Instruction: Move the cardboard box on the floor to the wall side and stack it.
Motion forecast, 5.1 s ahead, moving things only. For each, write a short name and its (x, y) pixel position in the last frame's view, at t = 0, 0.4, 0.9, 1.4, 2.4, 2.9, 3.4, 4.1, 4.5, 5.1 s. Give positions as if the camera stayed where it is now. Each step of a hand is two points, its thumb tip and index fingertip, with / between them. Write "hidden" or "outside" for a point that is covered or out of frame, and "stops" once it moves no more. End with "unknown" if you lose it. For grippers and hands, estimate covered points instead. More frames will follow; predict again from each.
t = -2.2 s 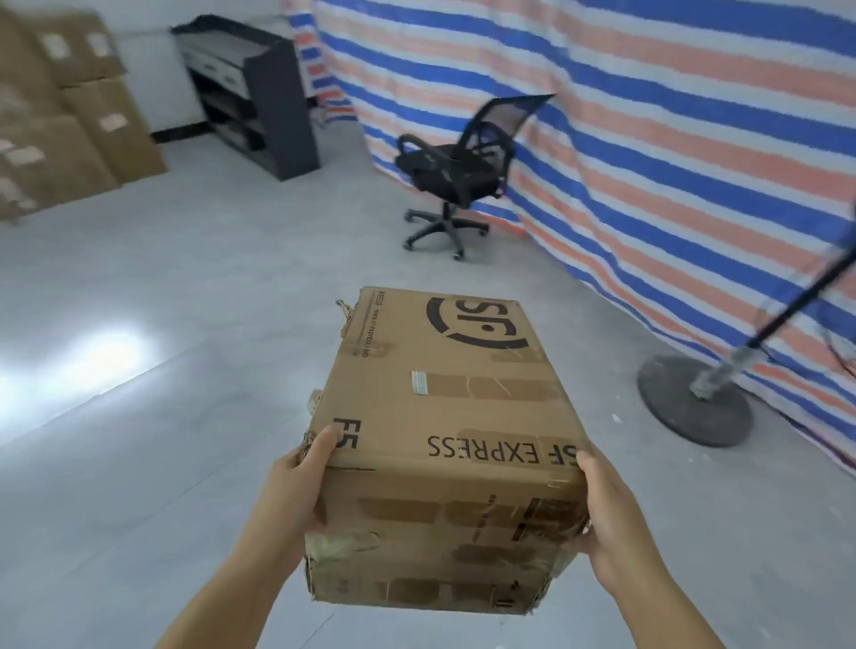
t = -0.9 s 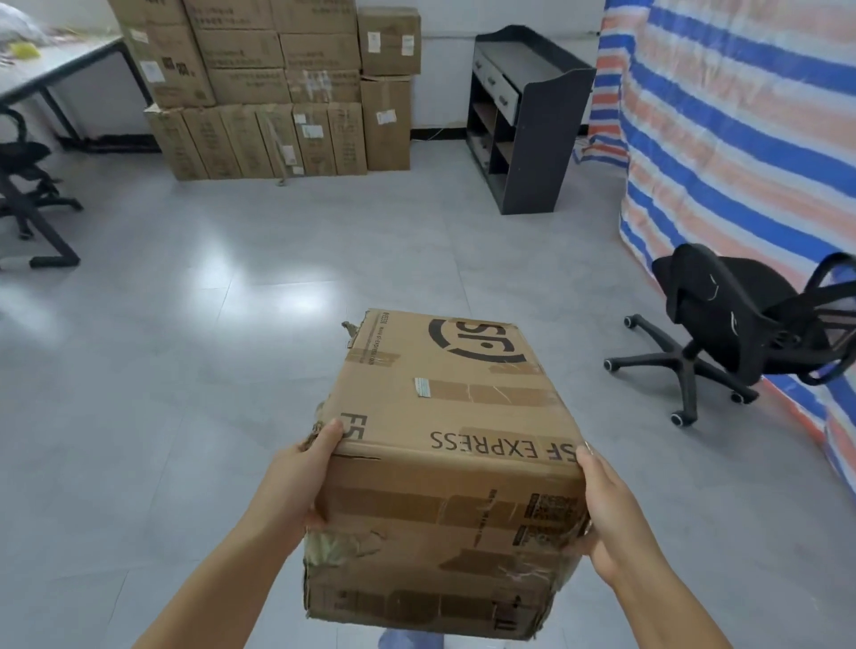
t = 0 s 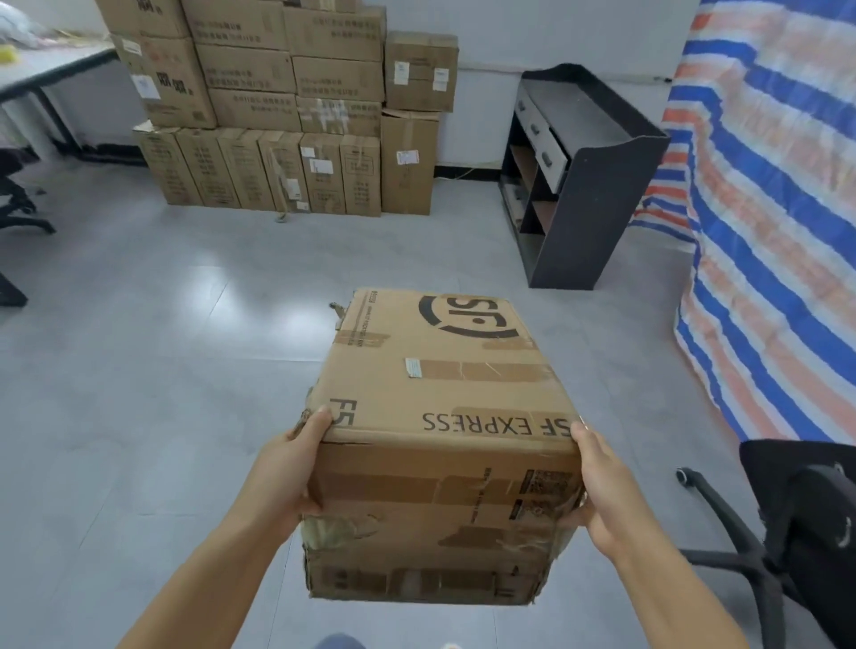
SF Express cardboard box: (441, 444) (402, 342) (391, 269) (405, 195) (432, 51) outside (426, 22) (417, 14) stops
left hand: (330, 406)/(342, 424) (305, 256)/(315, 269) (312, 168)/(318, 179) (349, 108)/(354, 118) outside outside outside outside (388, 4)/outside (386, 43)/(392, 46)
right hand: (578, 423)/(555, 417) (482, 283)/(472, 285) (444, 201)/(433, 200) (451, 124)/(446, 126) outside outside outside outside (438, 9)/(440, 3) (428, 75)/(433, 73)

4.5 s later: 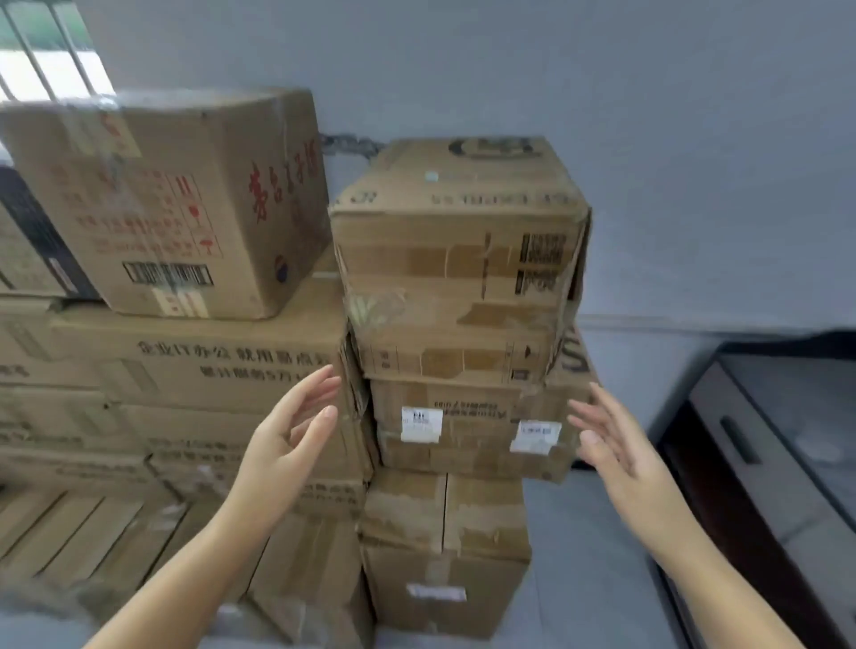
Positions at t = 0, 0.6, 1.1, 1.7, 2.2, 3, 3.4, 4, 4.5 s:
left hand: (332, 412)/(340, 370) (319, 581)/(354, 553) outside unknown
right hand: (582, 436)/(586, 383) outside outside unknown

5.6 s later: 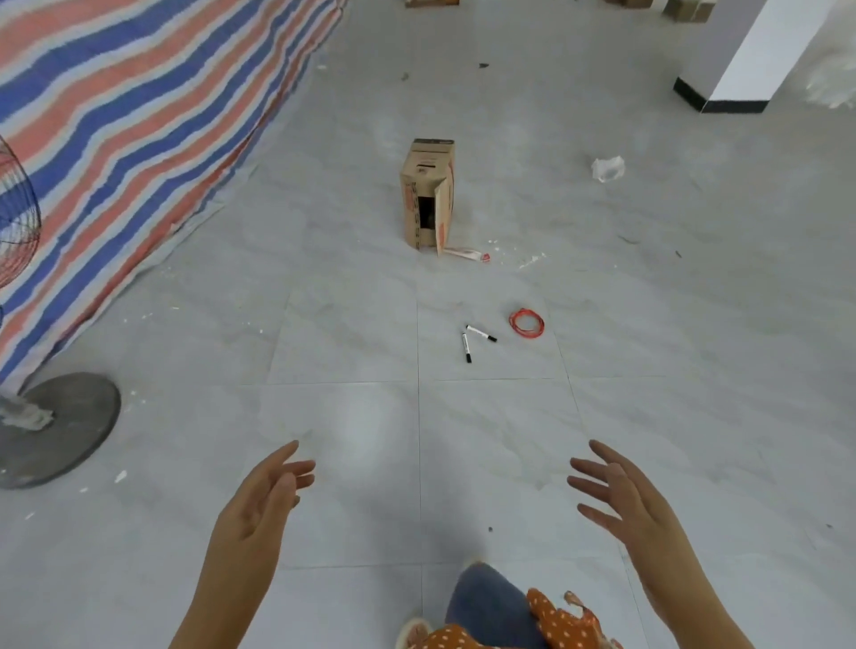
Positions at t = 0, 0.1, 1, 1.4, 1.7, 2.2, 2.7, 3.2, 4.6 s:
narrow cardboard box with red and black print: (428, 194) (428, 194) (428, 194) (428, 194) (428, 194) (428, 194) (428, 194) (437, 193) (401, 149)
left hand: (285, 480)/(302, 444) (279, 418)/(294, 391) (306, 126)/(318, 122) (373, 85)/(382, 83) (399, 71)/(407, 68) (400, 91)/(405, 91) (399, 129)/(400, 136) (399, 177)/(407, 190) (448, 96)/(447, 110)
right hand: (611, 461)/(587, 438) (593, 401)/(570, 387) (471, 141)/(459, 137) (495, 117)/(487, 120) (505, 73)/(498, 77) (467, 58)/(461, 62) (437, 96)/(438, 102) (413, 142)/(421, 148) (363, 70)/(368, 86)

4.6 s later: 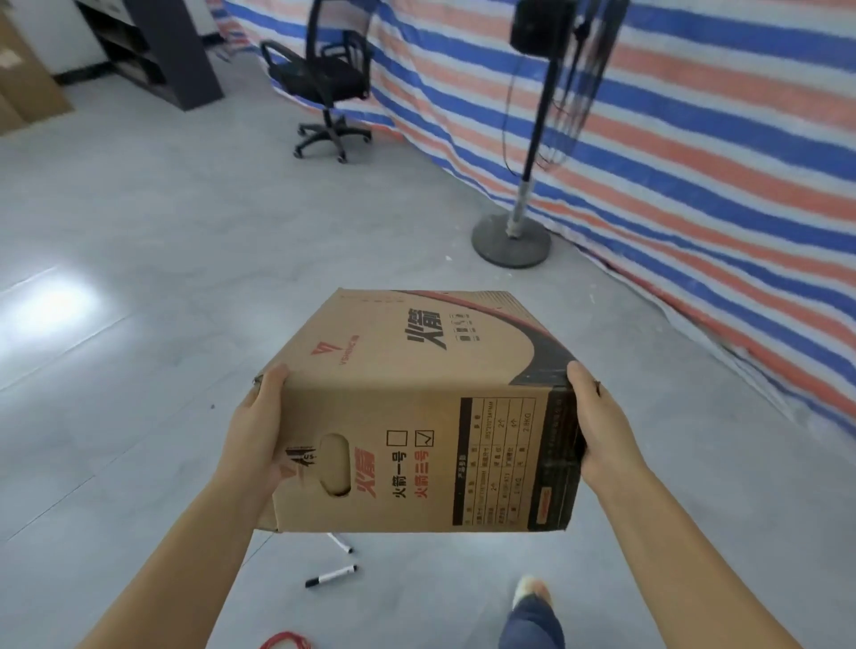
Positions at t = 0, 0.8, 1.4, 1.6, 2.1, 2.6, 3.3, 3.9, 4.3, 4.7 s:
narrow cardboard box with red and black print: (425, 408) (327, 289) (196, 234) (167, 232) (42, 205) outside outside outside outside outside
left hand: (280, 362)/(291, 378) (197, 262)/(215, 284) (36, 211)/(62, 230) (7, 212)/(33, 230) outside outside outside outside outside outside
right hand: (569, 363)/(548, 378) (382, 186)/(380, 206) (224, 136)/(226, 154) (185, 134)/(188, 151) (44, 106)/(49, 120) outside outside outside outside outside

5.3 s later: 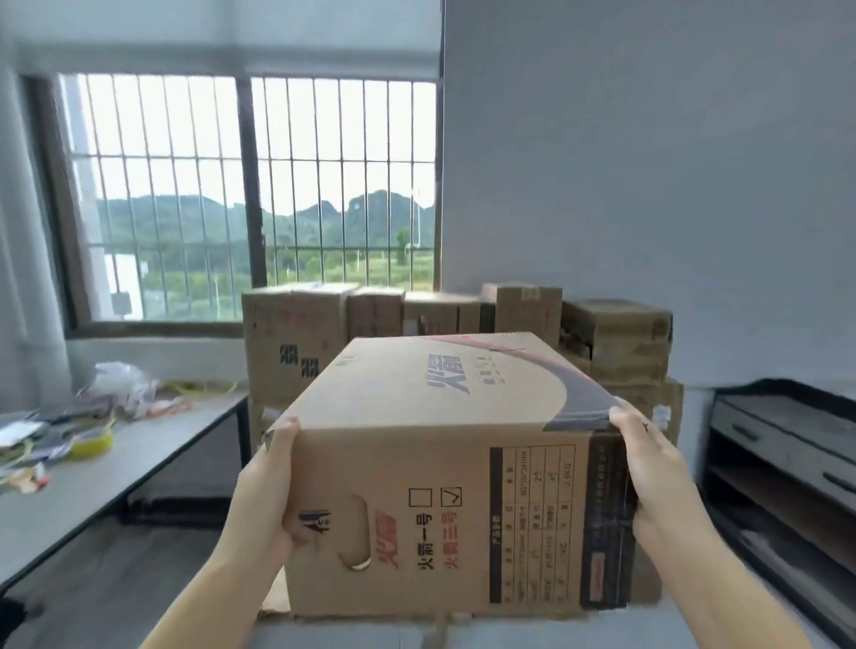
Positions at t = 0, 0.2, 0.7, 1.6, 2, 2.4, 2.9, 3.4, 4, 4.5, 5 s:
narrow cardboard box with red and black print: (455, 468) (441, 349) (440, 266) (448, 263) (444, 268) (446, 272) (451, 276) (449, 273) (448, 275) hidden hidden
left hand: (290, 417)/(308, 427) (312, 307)/(322, 321) (363, 246)/(368, 251) (402, 243)/(409, 246) (401, 255)/(402, 252) (406, 251)/(405, 245) (409, 259)/(406, 251) (407, 264)/(398, 255) (416, 346)/(415, 335) (419, 412)/(424, 413) (433, 439)/(440, 442)
right hand: (616, 405)/(609, 393) (569, 306)/(570, 296) (512, 238)/(507, 238) (493, 239)/(488, 245) (484, 236)/(480, 239) (493, 254)/(490, 250) (495, 256)/(495, 252) (491, 267)/(500, 257) (478, 348)/(481, 341) (483, 451)/(491, 447) (446, 516)/(464, 523)

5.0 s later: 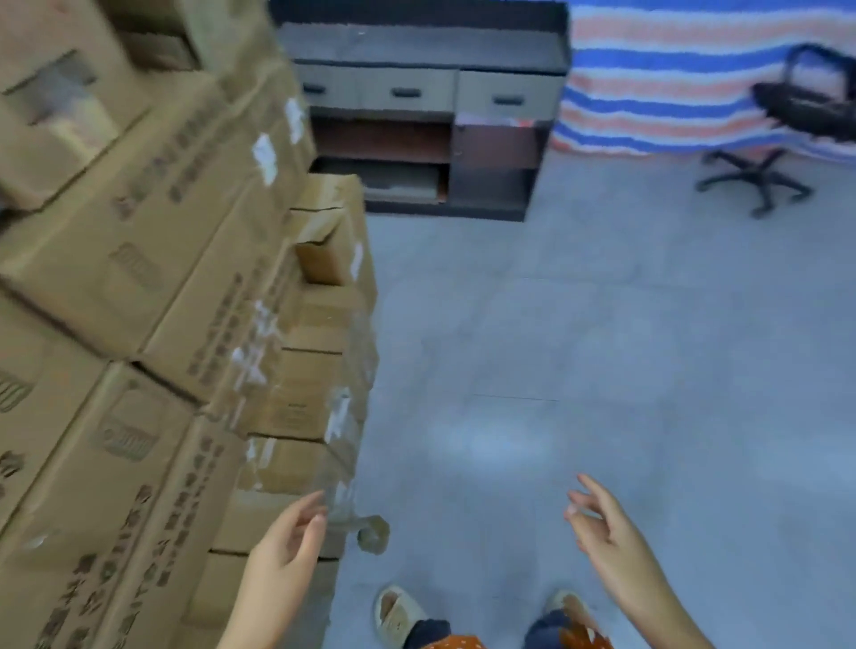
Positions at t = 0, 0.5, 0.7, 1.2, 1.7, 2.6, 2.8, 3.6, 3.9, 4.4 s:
left hand: (321, 511)/(328, 492) (688, 516)/(707, 503) (849, 536)/outside outside outside outside outside outside outside outside
right hand: (569, 520)/(572, 483) outside outside outside outside outside outside outside outside outside

